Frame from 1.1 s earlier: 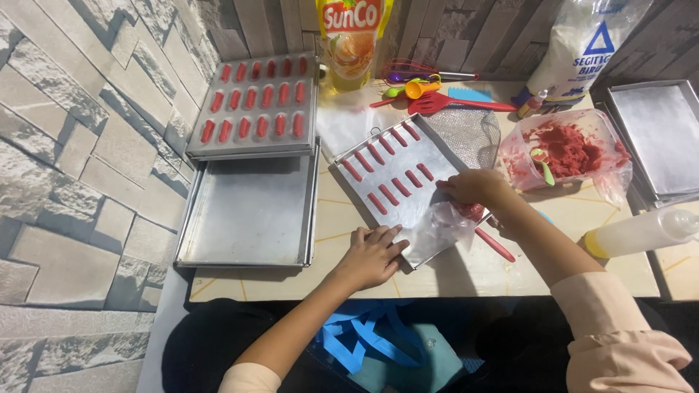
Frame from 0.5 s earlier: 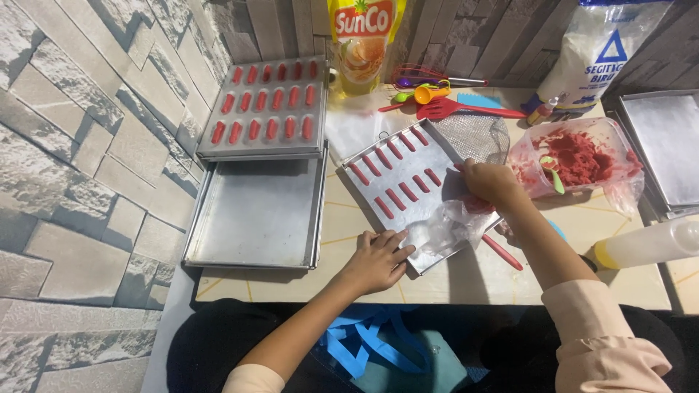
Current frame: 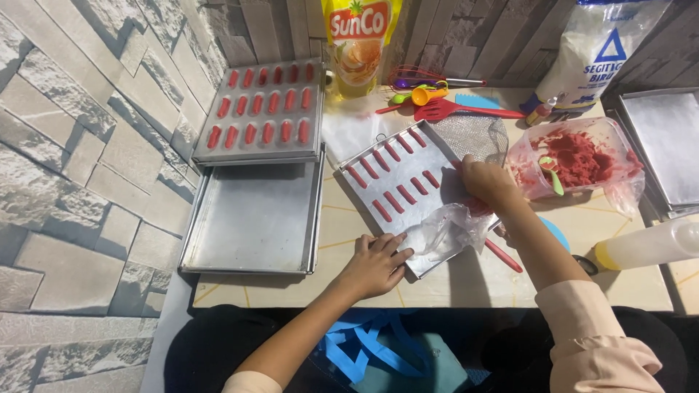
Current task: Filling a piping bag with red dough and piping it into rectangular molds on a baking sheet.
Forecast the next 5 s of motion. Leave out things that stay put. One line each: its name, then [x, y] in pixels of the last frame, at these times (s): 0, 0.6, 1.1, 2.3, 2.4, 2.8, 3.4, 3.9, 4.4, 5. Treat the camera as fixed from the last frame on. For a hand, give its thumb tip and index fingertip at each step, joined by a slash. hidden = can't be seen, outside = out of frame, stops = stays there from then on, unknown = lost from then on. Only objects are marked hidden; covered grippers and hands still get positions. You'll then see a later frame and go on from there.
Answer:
right hand: [464, 169]/[472, 172] [462, 176]/[471, 176] [450, 175]/[458, 178] [442, 173]/[456, 179] [441, 173]/[456, 180] [446, 175]/[459, 181] [447, 178]/[460, 182] [458, 184]/[462, 188] [463, 187]/[466, 191] [452, 185]/[462, 193]

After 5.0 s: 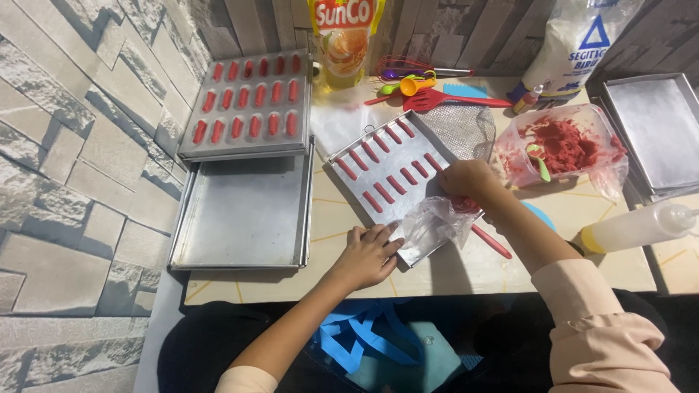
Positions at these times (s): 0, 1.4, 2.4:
clear piping bag with red dough: [452, 210] [453, 221] [456, 232]
left hand: [395, 258]/[402, 244] [392, 257]/[397, 237] [388, 246]/[394, 230]
right hand: [441, 175]/[451, 182] [486, 217]/[480, 213] [461, 208]/[451, 209]

